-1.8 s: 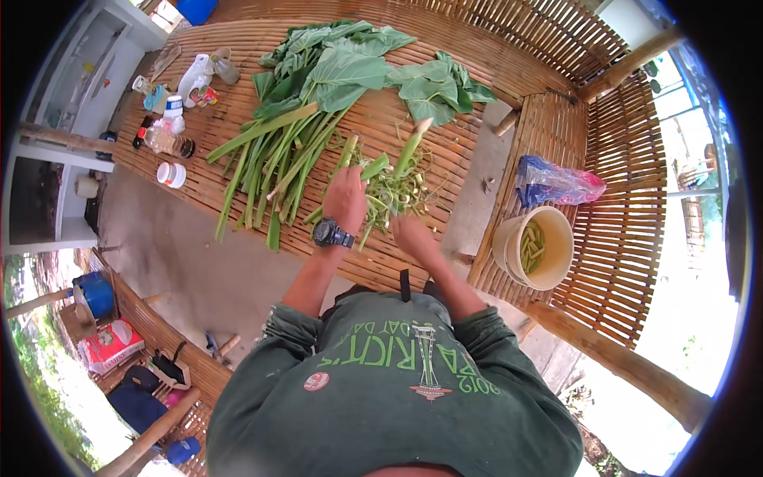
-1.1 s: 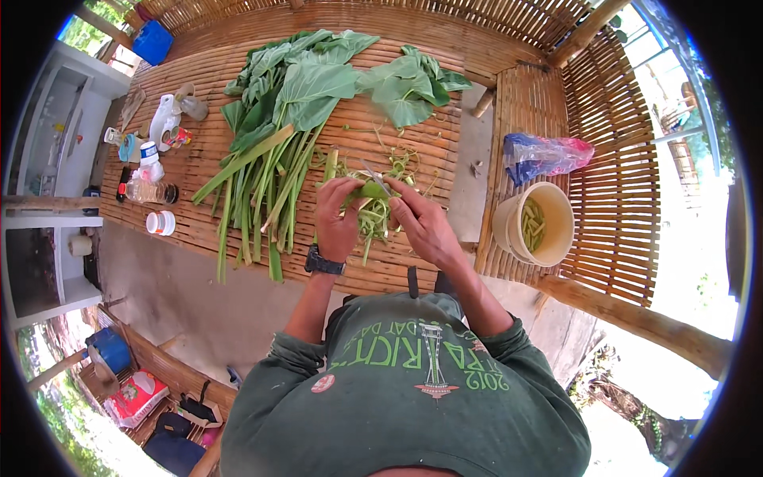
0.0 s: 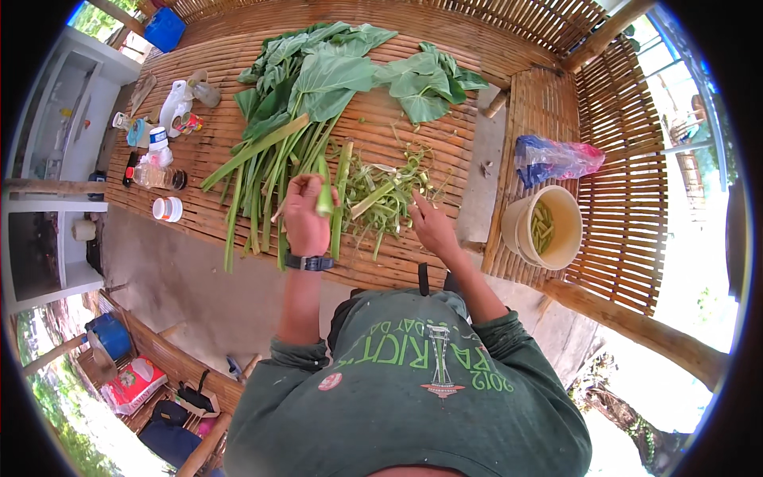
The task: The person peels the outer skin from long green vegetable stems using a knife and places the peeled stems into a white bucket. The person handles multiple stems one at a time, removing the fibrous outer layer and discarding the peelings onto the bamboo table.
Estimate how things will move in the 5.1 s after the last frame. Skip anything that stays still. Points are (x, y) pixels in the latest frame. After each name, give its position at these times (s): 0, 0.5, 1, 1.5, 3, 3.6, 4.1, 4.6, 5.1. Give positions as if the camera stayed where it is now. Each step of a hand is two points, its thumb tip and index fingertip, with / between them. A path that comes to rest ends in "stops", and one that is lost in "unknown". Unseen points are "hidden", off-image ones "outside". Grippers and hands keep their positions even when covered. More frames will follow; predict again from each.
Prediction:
kitchen knife: (411, 198) (366, 227) (352, 232) (414, 174) (458, 146) (357, 230) (455, 136) (415, 183) (395, 186)
green stem section: (324, 188) (358, 199) (361, 194) (365, 203) (350, 201) (357, 189) (360, 198) (351, 200) (359, 184)
left hand: (312, 187)/(312, 173) (350, 192)/(325, 167) (354, 188)/(370, 190) (357, 192)/(372, 187) (338, 190)/(354, 198) (347, 179)/(363, 184) (349, 185)/(363, 189) (342, 186)/(361, 179) (362, 195)/(359, 177)
right hand: (410, 209)/(416, 188) (380, 243)/(378, 204) (373, 250)/(365, 220) (424, 194)/(415, 182) (457, 168)/(460, 147) (378, 247)/(371, 215) (460, 162)/(455, 143) (426, 194)/(429, 174) (405, 209)/(409, 183)

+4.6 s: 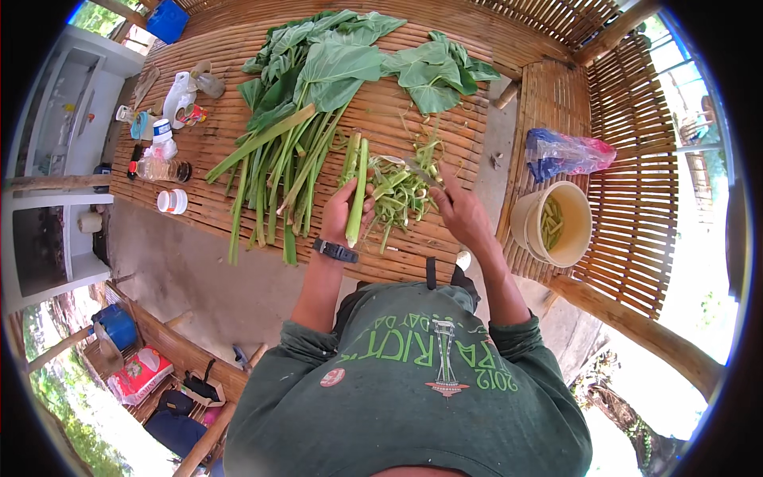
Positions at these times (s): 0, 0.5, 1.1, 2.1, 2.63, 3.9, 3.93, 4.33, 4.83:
kitchen knife: (424, 176) (403, 180) (382, 188) (422, 170) (361, 205) (448, 159) (443, 161) (346, 195) (364, 181)
green stem section: (358, 193) (366, 176) (362, 193) (362, 184) (353, 186) (337, 179) (337, 179) (354, 178) (355, 185)
left hand: (349, 178)/(368, 171) (369, 188)/(366, 170) (369, 198)/(369, 184) (369, 192)/(359, 179) (362, 184)/(349, 176) (336, 186)/(328, 177) (336, 186)/(328, 176) (346, 192)/(341, 181) (351, 198)/(343, 187)
right hand: (435, 189)/(438, 167) (414, 205)/(418, 177) (400, 213)/(402, 165) (423, 182)/(420, 171) (379, 225)/(381, 183) (446, 170)/(443, 159) (442, 173)/(441, 161) (365, 216)/(370, 182) (376, 200)/(381, 173)

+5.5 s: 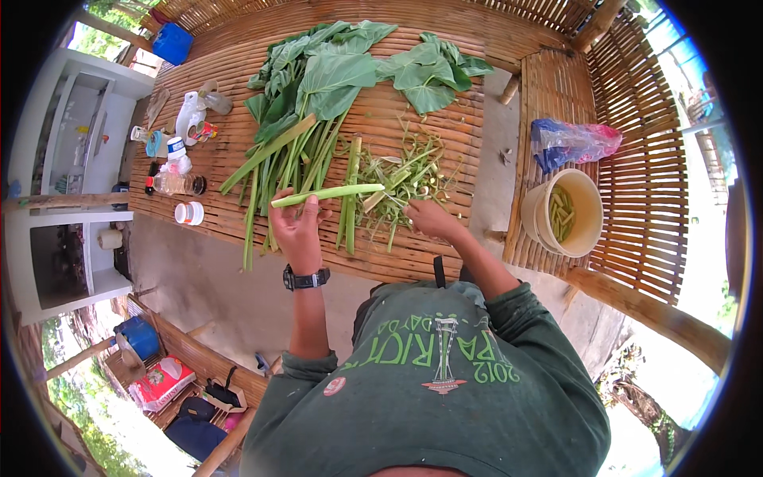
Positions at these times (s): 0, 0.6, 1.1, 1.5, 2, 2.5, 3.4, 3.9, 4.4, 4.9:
kitchen knife: (401, 203) (532, 187) (598, 225) (588, 252) (579, 238) (546, 264) (427, 188) (402, 175) (392, 193) (359, 220)
green stem section: (328, 193) (498, 183) (605, 209) (583, 208) (605, 207) hidden hidden hidden hidden hidden
thick stem section with pale end: (384, 194) (384, 194) (384, 194) (384, 194) (384, 194) (384, 194) (370, 179) (368, 175) (360, 184) (367, 193)
left hand: (311, 198)/(298, 191) (478, 178)/(472, 173) (598, 202)/(593, 195) (582, 205)/(579, 199) (604, 210)/(602, 200) (516, 196)/(515, 185) (379, 182)/(362, 167) (371, 177)/(365, 168) (346, 177)/(357, 178) (356, 184)/(369, 187)
right hand: (406, 205)/(408, 210) (540, 211)/(529, 201) (595, 254)/(587, 252) (589, 266)/(583, 260) (579, 254)/(571, 254) (546, 271)/(540, 278) (422, 210)/(429, 191) (399, 200)/(399, 191) (405, 212)/(402, 193) (380, 235)/(372, 207)

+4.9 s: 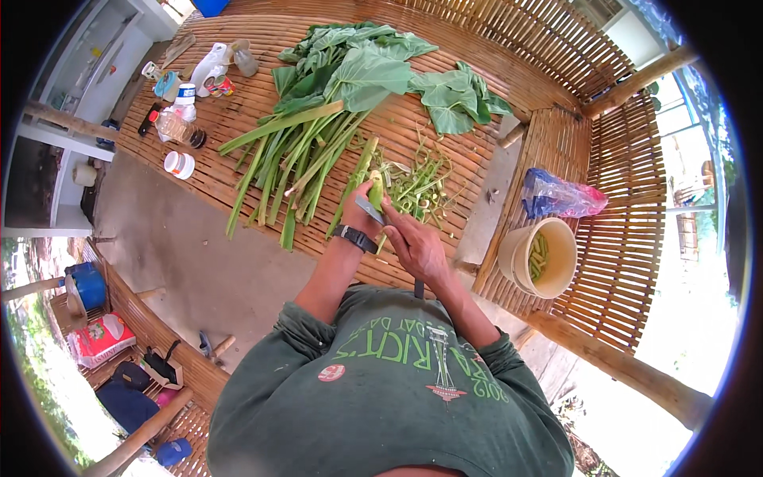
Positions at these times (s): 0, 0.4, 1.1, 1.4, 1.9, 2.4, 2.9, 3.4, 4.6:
kitchen knife: (372, 211) (455, 163) (366, 218) (393, 184) (383, 208) (437, 170) (373, 220) (434, 173) (376, 212)
thick stem section with pale end: (376, 191) (375, 204) (371, 194) (375, 201) (372, 197) (379, 204) (374, 201) (379, 207) (377, 206)
left hand: (367, 179)/(380, 185) (372, 187)/(383, 195) (362, 182)/(373, 190) (367, 182)/(379, 189) (364, 185)/(375, 189) (372, 186)/(383, 193) (362, 184)/(378, 188) (372, 187)/(384, 193) (368, 196)/(378, 197)
right hand: (389, 231)/(387, 202) (457, 185)/(446, 176) (381, 236)/(380, 206) (407, 208)/(406, 190) (400, 225)/(403, 197) (436, 192)/(438, 173) (391, 233)/(392, 204) (435, 193)/(434, 176) (390, 230)/(393, 204)

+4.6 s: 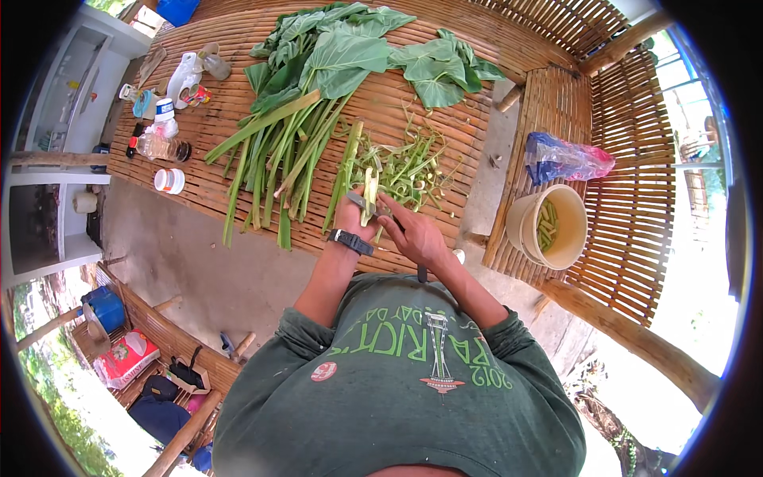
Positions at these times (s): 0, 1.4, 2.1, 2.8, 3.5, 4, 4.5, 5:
kitchen knife: (366, 204) (437, 179) (410, 190) (443, 194) (452, 226) (545, 224) (549, 251) (516, 243)
thick stem section with pale end: (368, 196) (415, 189) (377, 193) (434, 205) (396, 198) (548, 201) (577, 226) hidden
left hand: (359, 185)/(370, 185) (377, 187)/(379, 166) (378, 189)/(387, 185) (426, 205)/(431, 207) (394, 207)/(400, 194) (537, 208)/(532, 202) (580, 225)/(576, 207) (372, 187)/(363, 173)
right hand: (382, 222)/(383, 193) (411, 199)/(420, 193) (402, 196)/(407, 197) (452, 210)/(449, 212) (454, 228)/(451, 227) (547, 235)/(538, 231) (551, 257)/(537, 261) (516, 256)/(508, 260)

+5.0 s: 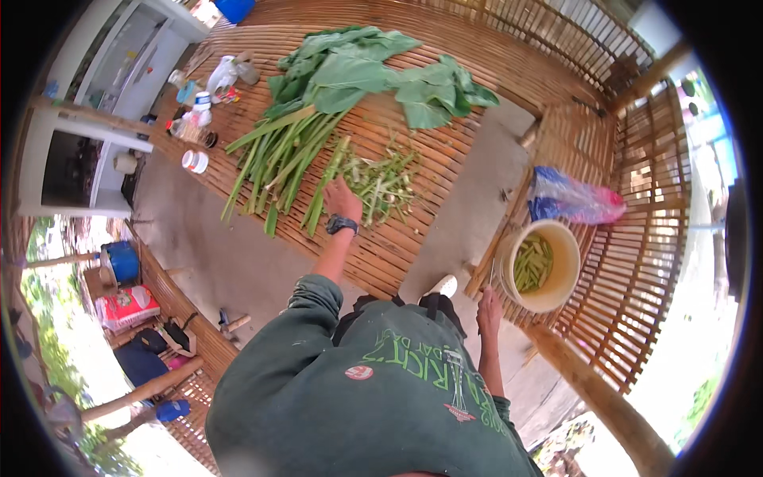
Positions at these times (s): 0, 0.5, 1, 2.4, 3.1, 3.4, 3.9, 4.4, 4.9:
kitchen knife: (491, 275) (374, 198) (422, 185) (367, 174) (357, 172) (358, 190) (312, 191) (324, 183) (344, 175)
long thick green stem: (328, 182) (348, 179) (398, 165) (327, 154) stops
slender green stem: (312, 207) (346, 190) (312, 148) (310, 150) (305, 145) (295, 154) (324, 167) (323, 168) (318, 170)
left hand: (355, 194)/(349, 179) (367, 200)/(361, 200) (327, 184)/(329, 186) (335, 179)/(339, 168) (323, 151)/(320, 142) (299, 153)/(310, 154) (330, 163)/(339, 168) (331, 167)/(344, 168) (326, 164)/(334, 173)
right hand: (486, 288)/(481, 292) (367, 219)/(374, 219) (407, 203)/(413, 211) (352, 196)/(361, 193) (342, 196)/(349, 187) (360, 205)/(377, 188) (325, 210)/(326, 182) (336, 199)/(338, 180) (353, 194)/(367, 170)

